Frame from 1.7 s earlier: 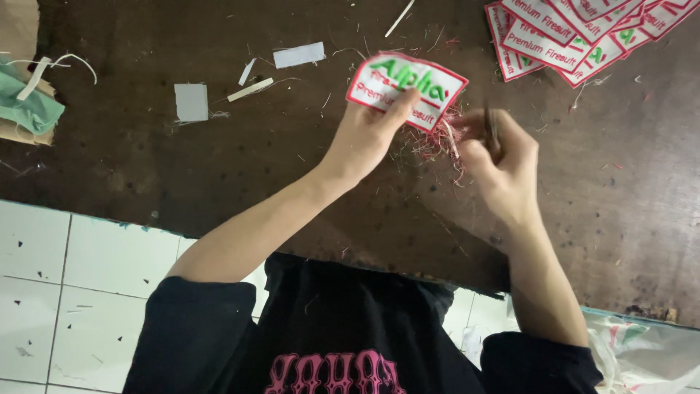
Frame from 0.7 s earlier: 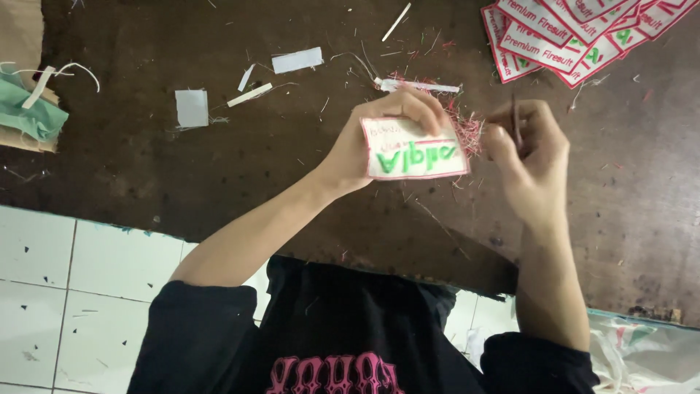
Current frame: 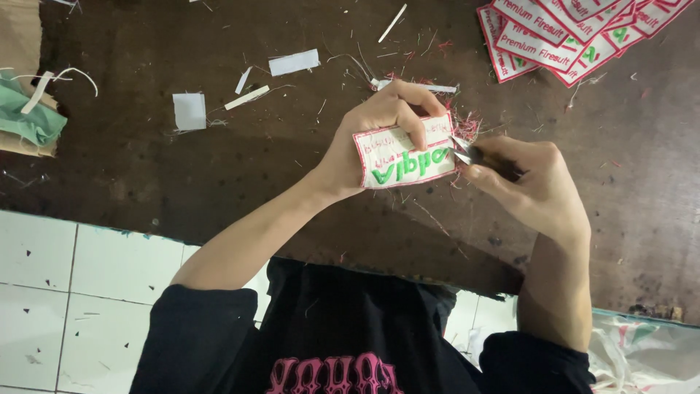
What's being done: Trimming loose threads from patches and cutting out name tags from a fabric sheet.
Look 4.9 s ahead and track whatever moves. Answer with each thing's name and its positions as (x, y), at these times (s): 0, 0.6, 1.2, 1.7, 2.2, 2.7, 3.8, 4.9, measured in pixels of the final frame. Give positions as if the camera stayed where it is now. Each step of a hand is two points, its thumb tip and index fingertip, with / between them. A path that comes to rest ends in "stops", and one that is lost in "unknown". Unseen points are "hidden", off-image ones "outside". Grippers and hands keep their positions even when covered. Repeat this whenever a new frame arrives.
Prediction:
Alpha embroidered patch with red border: (405, 152) (407, 158) (423, 135) (407, 97) (405, 98) (402, 98) (400, 95) (407, 97)
small thread snips: (485, 160) (475, 151) (499, 140) (482, 131) (460, 129) (459, 130) (475, 132) (474, 144)
left hand: (433, 157)/(424, 151) (436, 162)/(428, 157) (437, 145)/(435, 124) (429, 120)/(428, 106) (420, 125)/(420, 106) (424, 127)/(423, 104) (426, 126)/(421, 118) (429, 137)/(426, 127)
right hand: (466, 170)/(470, 163) (460, 157)/(463, 166) (457, 148)/(460, 133) (459, 136)/(482, 127) (444, 137)/(470, 119) (448, 141)/(462, 123) (463, 133)/(476, 129) (446, 146)/(460, 128)

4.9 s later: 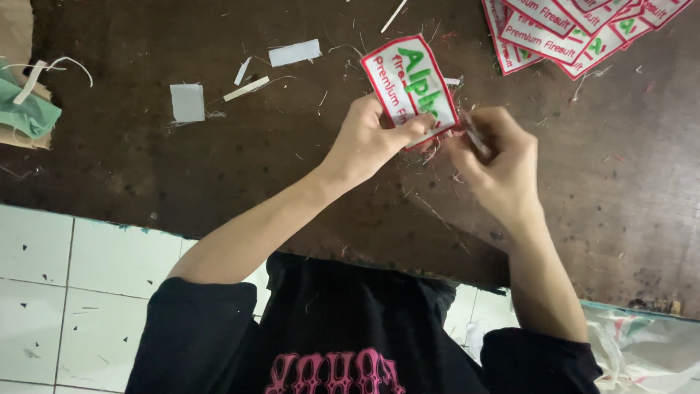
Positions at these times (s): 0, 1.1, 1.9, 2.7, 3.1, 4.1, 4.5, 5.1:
Alpha embroidered patch with red border: (410, 90) (454, 93) (454, 79) (452, 84) (453, 95) (445, 113) stops
small thread snips: (477, 138) (525, 125) (459, 122) (459, 132) (480, 127) (467, 122) (459, 127) (458, 127)
left hand: (432, 130)/(429, 120) (420, 105)/(432, 104) (425, 110)/(431, 108) (426, 112)/(432, 111) (427, 109)/(436, 108) (425, 110)/(438, 117) (422, 104)/(432, 111) (425, 112)/(432, 109)
right hand: (449, 140)/(463, 122) (505, 120)/(522, 103) (443, 134)/(463, 122) (443, 135)/(455, 131) (462, 126)/(478, 120) (454, 130)/(471, 120) (446, 133)/(469, 124) (446, 133)/(465, 128)

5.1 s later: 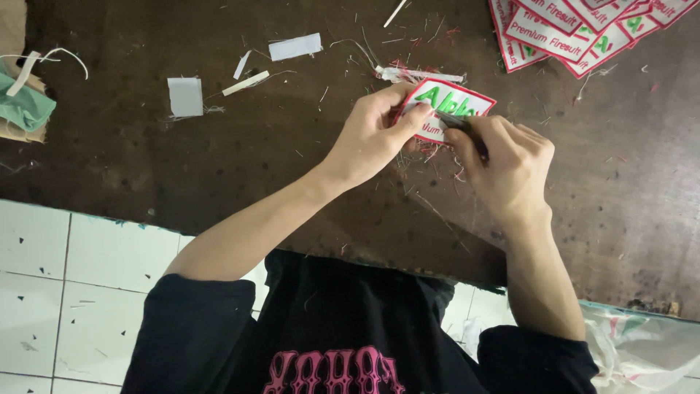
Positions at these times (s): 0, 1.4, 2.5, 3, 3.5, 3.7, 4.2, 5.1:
Alpha embroidered patch with red border: (447, 111) (435, 130) (450, 117) (457, 115) (470, 106) (471, 107) (464, 106) (461, 92)
small thread snips: (462, 125) (485, 114) (502, 112) (522, 111) (533, 104) (533, 103) (518, 107) (514, 105)
left hand: (429, 109)/(436, 106) (439, 117)/(448, 121) (421, 111)/(434, 98) (419, 96)/(430, 114) (423, 102)/(435, 106) (428, 104)/(430, 115) (427, 101)/(436, 112) (429, 101)/(432, 109)
right hand: (450, 130)/(469, 126) (496, 118)/(474, 126) (481, 117)/(486, 119) (498, 111)/(509, 138) (505, 105)/(522, 136) (508, 103)/(528, 137) (500, 108)/(501, 110) (491, 112)/(488, 125)

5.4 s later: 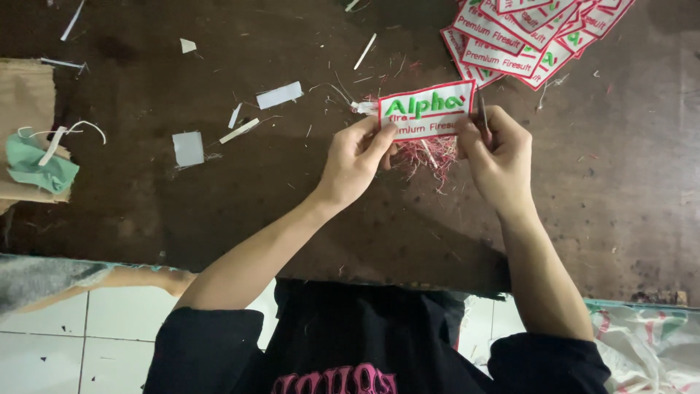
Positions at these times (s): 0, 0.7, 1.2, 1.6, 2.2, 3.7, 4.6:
Alpha embroidered patch with red border: (427, 112) (421, 114) (426, 114) (427, 113) (423, 118) outside outside
small thread snips: (482, 120) (477, 133) (481, 128) (483, 126) (486, 121) (576, 75) (500, 108)
left hand: (395, 130)/(396, 143) (387, 122)/(394, 140) (385, 121)/(393, 140) (386, 120)/(393, 140) (392, 124)/(396, 148) (415, 165)/(424, 165) (219, 99)/(220, 49)
right hand: (464, 121)/(458, 129) (459, 125)/(456, 123) (462, 123)/(457, 124) (462, 122)/(456, 124) (458, 123)/(453, 141) (564, 64)/(533, 81) (494, 110)/(501, 119)

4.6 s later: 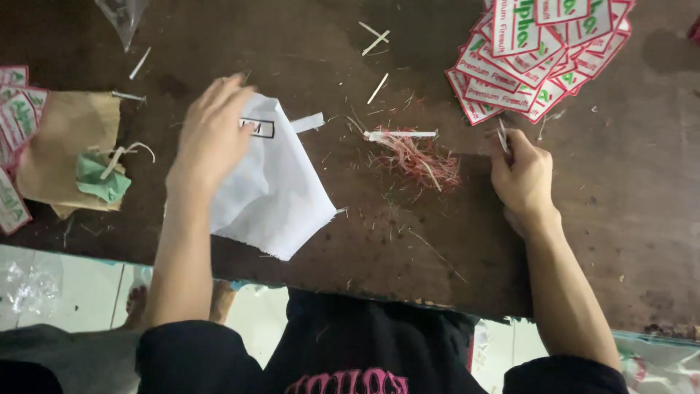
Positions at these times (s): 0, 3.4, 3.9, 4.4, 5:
small thread snips: (504, 140) outside outside outside hidden
white fabric with HALIM name tag: (268, 181) hidden (360, 148) (375, 129) (348, 144)
large red-handled scissors: hidden outside outside (544, 301) (470, 332)
right hand: (495, 141)/(502, 150) outside outside/(697, 91) (581, 351)/(524, 296) (495, 329)/(443, 332)

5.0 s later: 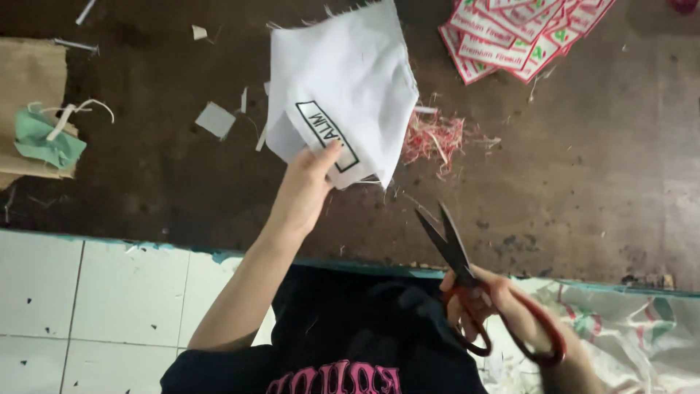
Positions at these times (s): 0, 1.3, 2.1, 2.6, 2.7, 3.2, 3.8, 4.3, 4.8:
white fabric with HALIM name tag: (339, 96) (360, 114) (362, 124) (363, 125) (363, 125) (361, 122) (362, 119) (364, 127) (361, 128)
large red-handled scissors: (472, 287) (435, 237) (438, 245) (436, 244) (435, 244) (433, 239) (439, 249) (433, 250) (430, 252)
left hand: (340, 141)/(355, 138) (397, 185)/(392, 195) (401, 188)/(397, 194) (403, 193)/(399, 199) (402, 193)/(393, 202) (401, 189)/(397, 198) (397, 182)/(382, 198) (392, 188)/(385, 197) (393, 189)/(383, 198)
right hand: (502, 280)/(442, 291) (458, 249)/(414, 256) (454, 246)/(404, 253) (462, 255)/(413, 263) (457, 253)/(410, 258) (460, 249)/(409, 260) (459, 254)/(426, 271) (455, 255)/(412, 268) (449, 256)/(421, 275)

